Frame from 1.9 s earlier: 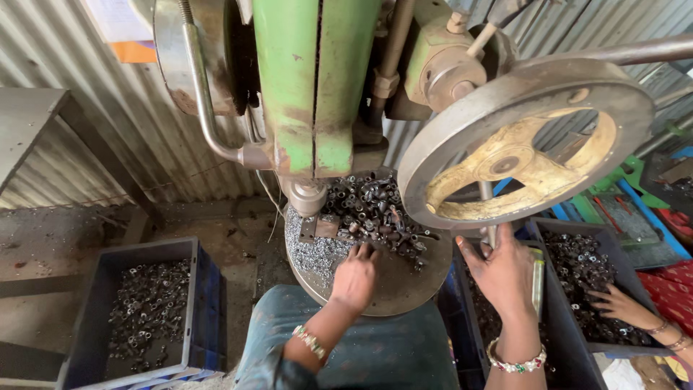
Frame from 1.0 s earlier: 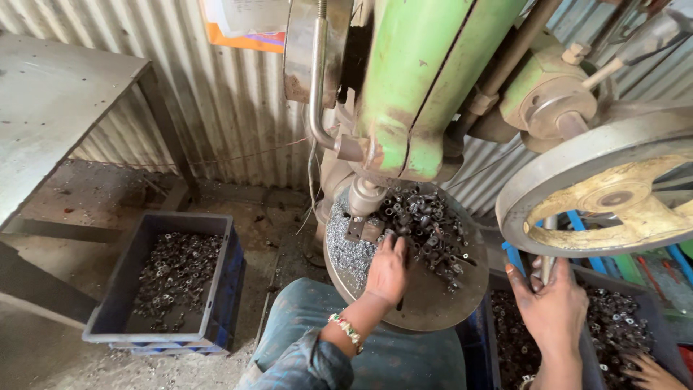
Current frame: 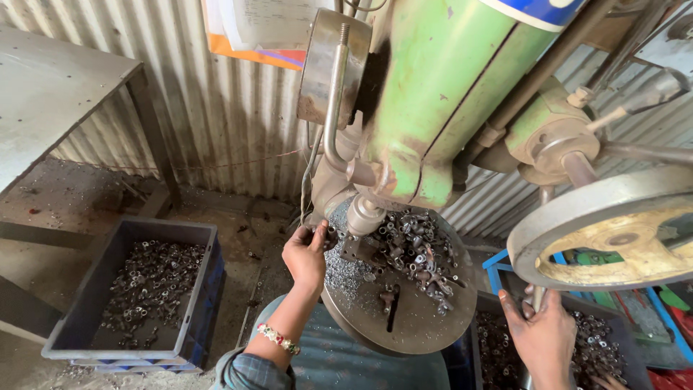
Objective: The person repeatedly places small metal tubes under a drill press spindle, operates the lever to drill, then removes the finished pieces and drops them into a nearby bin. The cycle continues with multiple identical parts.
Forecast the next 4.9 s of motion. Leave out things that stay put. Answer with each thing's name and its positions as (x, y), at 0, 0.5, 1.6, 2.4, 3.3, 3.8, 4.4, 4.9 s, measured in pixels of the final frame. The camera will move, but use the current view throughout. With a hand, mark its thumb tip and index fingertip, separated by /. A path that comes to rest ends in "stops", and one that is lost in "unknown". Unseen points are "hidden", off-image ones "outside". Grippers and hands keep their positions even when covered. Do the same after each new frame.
drill press feed lever: (544, 233) (530, 235) (531, 230) (491, 203) (540, 250) (529, 255) (529, 252) (533, 215)
small metal tube piece: (325, 235) (336, 236) (327, 235) (342, 237) (339, 231) (195, 226) hidden hidden
small metal tube piece: (388, 298) (388, 298) (388, 298) (388, 298) (388, 298) (388, 298) (384, 284) (313, 258)
left hand: (324, 223)/(325, 233) (336, 229)/(341, 232) (324, 221)/(324, 236) (345, 224)/(346, 237) (331, 217)/(330, 218) (163, 216)/(194, 224) (392, 298)/(390, 285) (317, 255)/(315, 244)
right hand: (501, 296)/(531, 295) (477, 275)/(508, 271) (477, 275)/(512, 264) (450, 190)/(505, 173) (500, 273)/(523, 281) (492, 266)/(513, 270) (493, 263)/(515, 268) (486, 266)/(509, 262)

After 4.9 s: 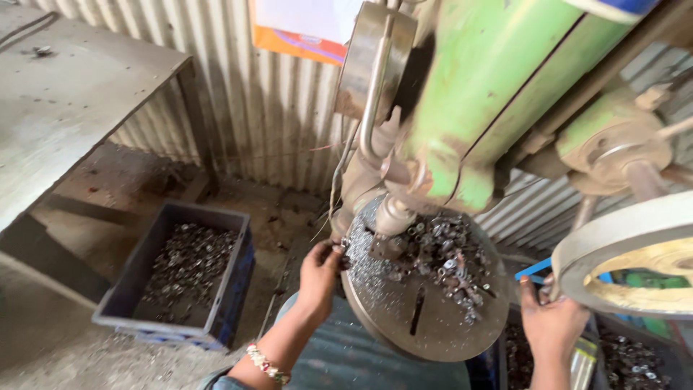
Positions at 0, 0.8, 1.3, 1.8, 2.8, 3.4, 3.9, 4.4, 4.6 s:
drill press feed lever: (579, 227) (556, 227) (548, 209) (574, 225) hidden (552, 271) (563, 256) (573, 243) (577, 238)
small metal tube piece: (340, 253) (365, 230) (362, 230) (357, 228) (296, 214) hidden hidden hidden hidden
small metal tube piece: hidden hidden hidden hidden hidden (373, 280) (409, 238) (366, 252) (340, 245)
left hand: (344, 250)/(342, 239) (366, 233)/(370, 228) (361, 223)/(362, 222) (360, 220)/(353, 228) (286, 206)/(295, 214) (375, 281)/(371, 271) (424, 253)/(420, 249) (380, 251)/(377, 244) (356, 240)/(353, 239)
right hand: (521, 277)/(548, 276) (491, 245)/(536, 234) (486, 217)/(538, 201) (506, 285)/(546, 278) (513, 268)/(554, 261) (514, 268)/(545, 267) unknown

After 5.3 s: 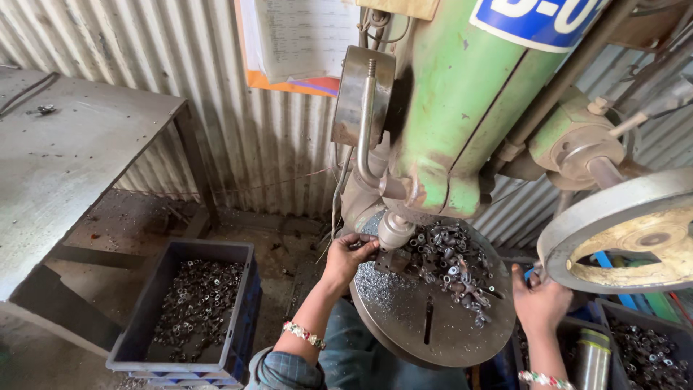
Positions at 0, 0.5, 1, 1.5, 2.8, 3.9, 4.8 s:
drill press feed lever: (560, 214) (531, 194) (557, 224) (549, 229) (527, 191) (554, 273) (535, 256)
small metal tube piece: (366, 245) (361, 250) (333, 242) (347, 250) (360, 247) (290, 241) hidden
left hand: (376, 244)/(376, 241) (366, 248)/(364, 251) (330, 239)/(331, 244) (345, 245)/(347, 251) (362, 248)/(360, 255) (270, 233)/(270, 248) (405, 285)/(420, 276)
right hand: (512, 265)/(536, 259) (479, 190)/(496, 180) (502, 284)/(528, 292) (499, 278)/(525, 273) (476, 198)/(513, 179) (528, 276)/(543, 278) (502, 281)/(511, 279)

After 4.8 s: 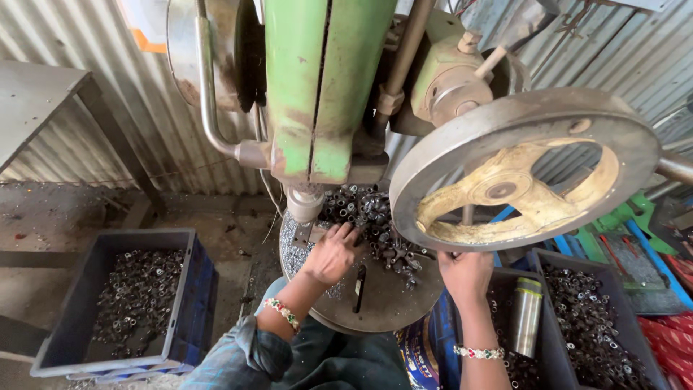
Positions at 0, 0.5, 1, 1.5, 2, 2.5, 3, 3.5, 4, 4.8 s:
drill press feed lever: (468, 214) (474, 211) (481, 193) (494, 191) (487, 211) (460, 155) (489, 171) (488, 172) (494, 197) (473, 156)
small metal tube piece: (352, 233) (272, 247) (291, 226) (293, 231) (294, 237) (291, 227) (272, 216) (290, 225) (293, 223) (310, 216)
left hand: (349, 255)/(363, 245) (287, 249)/(281, 239) (296, 230)/(293, 218) (289, 234)/(291, 222) (289, 240)/(294, 232) (297, 232)/(295, 222) (269, 215)/(268, 218) (287, 214)/(283, 227) (291, 219)/(282, 228) (319, 207)/(319, 220)
right hand: (439, 242)/(447, 239) (444, 233)/(456, 236) (450, 235)/(466, 245) (452, 241)/(473, 250) (445, 240)/(469, 236) (417, 162)/(454, 146) (444, 250)/(467, 253) (441, 244)/(460, 249) (446, 247)/(474, 237) (423, 157)/(463, 130)

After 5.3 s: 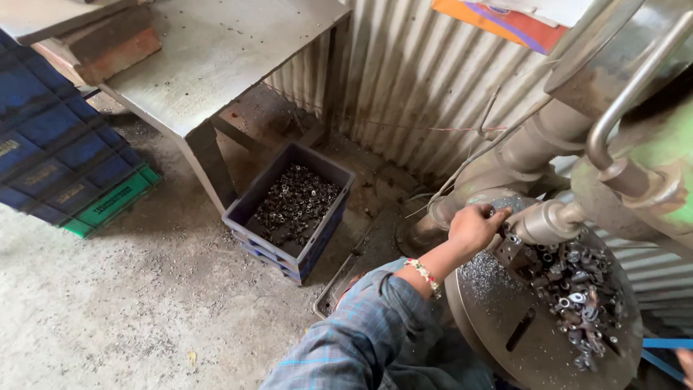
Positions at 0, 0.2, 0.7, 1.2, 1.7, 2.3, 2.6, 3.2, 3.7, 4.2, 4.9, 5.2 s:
small metal tube piece: (502, 225) (491, 227) (321, 182) hidden hidden hidden hidden hidden hidden hidden hidden hidden
small metal tube piece: hidden hidden hidden (531, 275) (525, 291) (498, 290) (472, 228) (488, 228) (485, 228) (473, 221) (482, 235) (489, 230)
left hand: (497, 209)/(488, 211) (490, 214)/(484, 220) (310, 159)/(312, 186) (520, 302)/(540, 285) (518, 311)/(544, 305) (497, 303)/(487, 286) (472, 238)/(467, 222) (488, 229)/(495, 223) (486, 225)/(485, 222) (480, 212)/(470, 216) (486, 228)/(482, 237) (497, 222)/(489, 231)
right hand: (643, 315)/(692, 322) (648, 319)/(687, 328) (654, 334)/(683, 355) (643, 318)/(679, 326) (659, 323)/(691, 336) (668, 337)/outside (661, 330)/outside (651, 304)/outside (649, 268)/outside (644, 340)/outside (633, 309)/outside (647, 228)/outside

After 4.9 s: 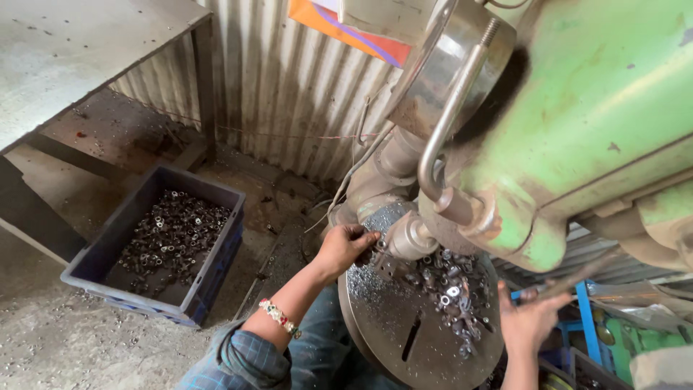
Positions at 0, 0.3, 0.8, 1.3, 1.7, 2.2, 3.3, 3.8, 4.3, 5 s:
drill press feed lever: (579, 273) (574, 290) (566, 316) (572, 273) (565, 278) (572, 278) (577, 290) (590, 279) (590, 282) (592, 285)
small metal tube piece: (375, 243) (380, 236) (243, 203) hidden hidden hidden hidden hidden hidden hidden
small metal tube piece: hidden hidden hidden hidden hidden hidden (497, 329) (356, 259) (363, 232) (377, 233)
left hand: (376, 235)/(375, 243) (386, 227)/(381, 237) (239, 188)/(218, 199) (458, 291)/(470, 265) (452, 298)/(452, 278) (459, 326)/(459, 310) (491, 352)/(495, 333) (367, 257)/(360, 248) (366, 232)/(363, 223) (374, 231)/(375, 225)
right hand: (499, 283)/(551, 281) (499, 213)/(554, 202) (516, 298)/(560, 302) (503, 301)/(540, 301) (502, 300)/(537, 299) (503, 300)/(541, 301) (518, 301)/(553, 303) (514, 301)/(550, 305) stops

